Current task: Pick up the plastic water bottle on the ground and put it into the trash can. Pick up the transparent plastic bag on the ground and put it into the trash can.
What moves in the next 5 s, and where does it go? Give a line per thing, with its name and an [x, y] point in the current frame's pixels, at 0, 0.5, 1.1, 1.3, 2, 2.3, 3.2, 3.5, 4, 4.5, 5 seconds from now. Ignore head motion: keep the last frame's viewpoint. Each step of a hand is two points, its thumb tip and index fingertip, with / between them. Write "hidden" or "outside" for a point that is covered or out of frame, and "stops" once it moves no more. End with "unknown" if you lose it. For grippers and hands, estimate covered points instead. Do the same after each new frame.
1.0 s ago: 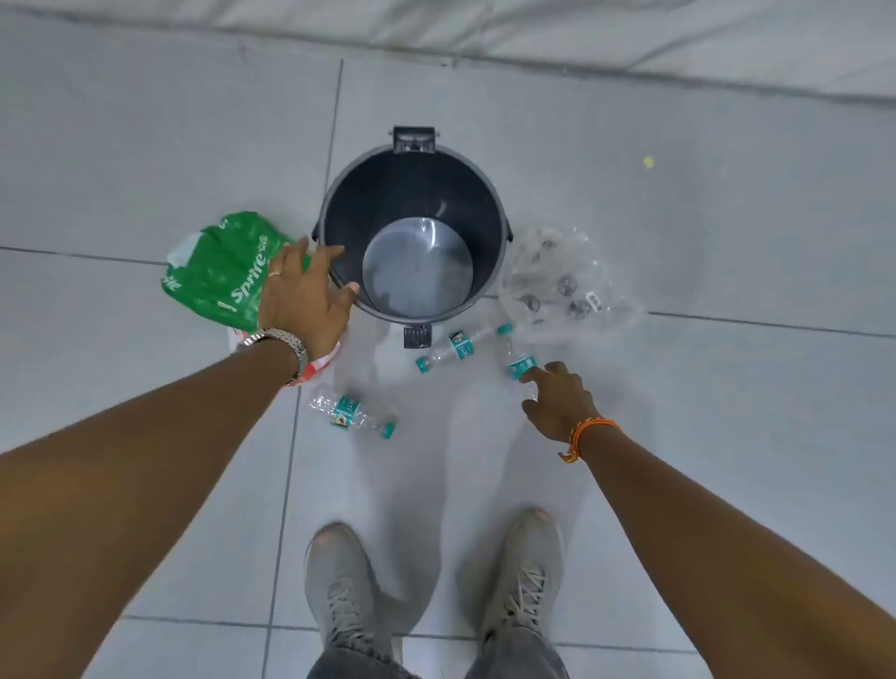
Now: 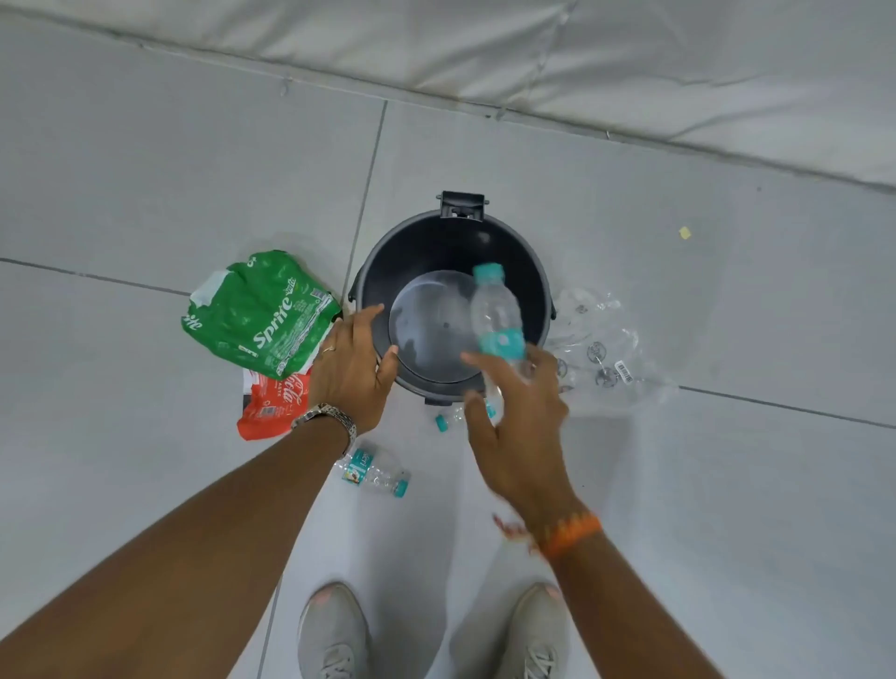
small clear water bottle with teal label: [497, 321] [449, 353] stops
small clear water bottle with teal label: [461, 414] [461, 414] [461, 414] [470, 431] [456, 294] [405, 339] stops
small clear water bottle with teal label: [368, 470] [368, 470] [368, 470] [368, 470] [368, 470] [368, 470] [359, 474] [464, 446] [424, 348] stops
transparent plastic bag: [599, 353] [599, 353] [599, 353] [599, 353] [599, 353] [599, 353] [599, 353] [599, 353] [599, 353] [599, 353] [642, 351]
right hand: [466, 389]/[467, 353] [491, 313]/[488, 291] [494, 448]/[480, 420] [489, 477]/[471, 445] [450, 320]/[437, 288] [494, 302]/[484, 294] [373, 525]/[361, 493] [463, 523]/[449, 471] [523, 347]/[521, 322] [557, 457]/[555, 443] [624, 388]/[645, 365]

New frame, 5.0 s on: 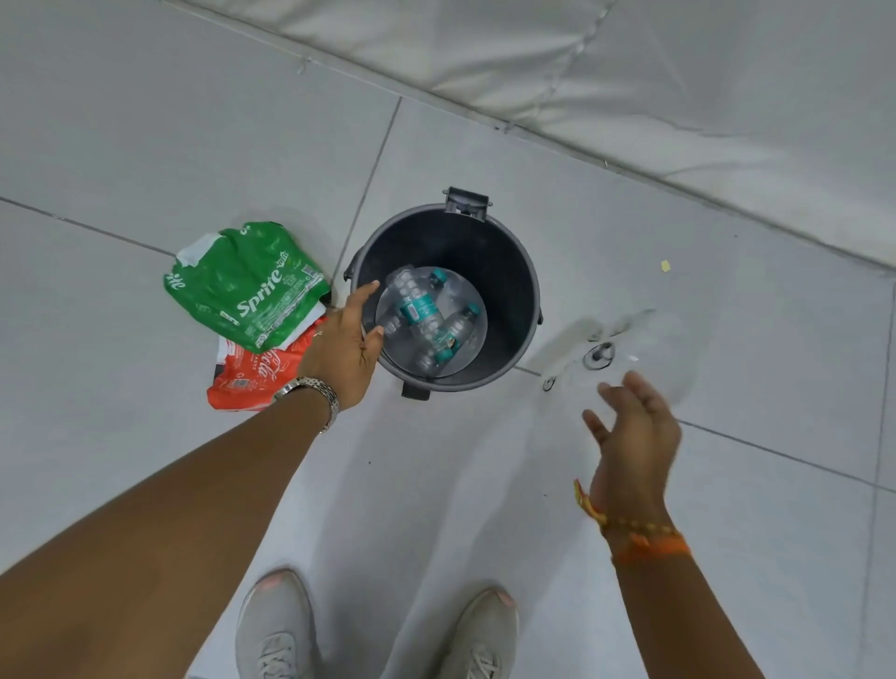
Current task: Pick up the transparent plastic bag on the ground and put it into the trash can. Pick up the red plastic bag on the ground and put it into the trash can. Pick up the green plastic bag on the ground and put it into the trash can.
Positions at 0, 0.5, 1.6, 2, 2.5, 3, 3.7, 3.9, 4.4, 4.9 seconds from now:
transparent plastic bag: [620, 361] [471, 277] [460, 293] [465, 291] [490, 276] stops
red Coca-Cola plastic bag: [259, 371] [259, 371] [279, 360] [309, 304] [438, 289] [447, 284] [447, 284] [447, 284] [405, 217] [402, 248]
green Sprite plastic bag: [248, 286] [248, 286] [248, 286] [248, 286] [248, 286] [248, 286] [281, 402] [186, 314] [458, 291] [455, 287]
left hand: [378, 326]/[374, 281] [375, 329]/[373, 284] [313, 417]/[304, 390] [336, 326]/[307, 296] [431, 329]/[404, 276] [303, 378]/[297, 373] [211, 433]/[214, 423] [93, 361]/[100, 341] [394, 306]/[386, 228] [411, 300]/[401, 264]
right hand: [601, 392]/[622, 374] [414, 336]/[427, 322] [536, 318]/[538, 307] [527, 313]/[532, 308] [540, 317]/[530, 317] [587, 336]/[570, 338] [606, 364]/[591, 364] [641, 295]/[638, 289] [450, 357]/[472, 281] [435, 344]/[452, 296]

